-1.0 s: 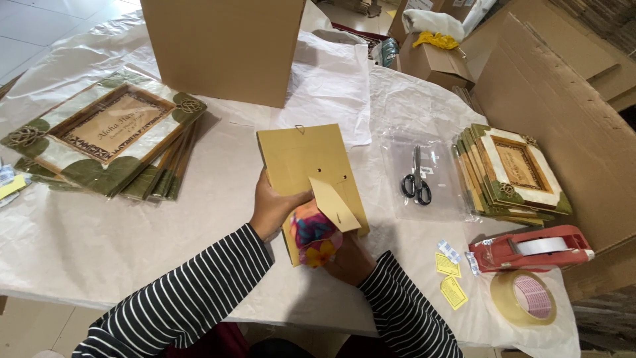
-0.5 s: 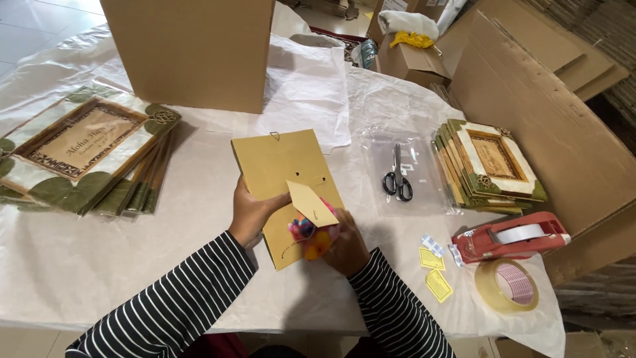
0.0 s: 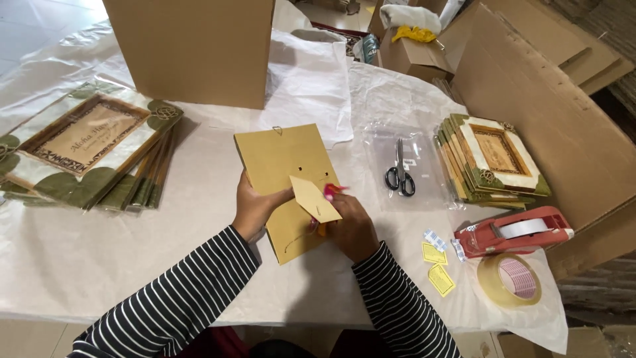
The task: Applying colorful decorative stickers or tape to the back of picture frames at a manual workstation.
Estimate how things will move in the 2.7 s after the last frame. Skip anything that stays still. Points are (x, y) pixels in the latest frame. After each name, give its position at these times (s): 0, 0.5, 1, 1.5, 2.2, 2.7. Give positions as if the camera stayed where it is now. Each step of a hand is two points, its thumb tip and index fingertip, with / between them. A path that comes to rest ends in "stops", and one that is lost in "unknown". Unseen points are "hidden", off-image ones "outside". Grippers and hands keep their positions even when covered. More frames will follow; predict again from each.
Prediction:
picture frame with tan cardboard back: (290, 190) (293, 188) (293, 186) (294, 186) (310, 192) (309, 190)
colorful pink patterned cloth: (326, 207) (294, 218) (325, 197) (344, 200) (342, 196) (351, 194)
left hand: (300, 188)/(269, 166) (297, 188)/(269, 168) (292, 177)/(271, 165) (295, 179)/(271, 167) (310, 200)/(288, 180) (303, 196)/(287, 168)
right hand: (322, 212)/(325, 204) (299, 238)/(292, 227) (335, 210)/(330, 195) (366, 202)/(359, 197) (346, 204)/(342, 191) (360, 207)/(359, 189)

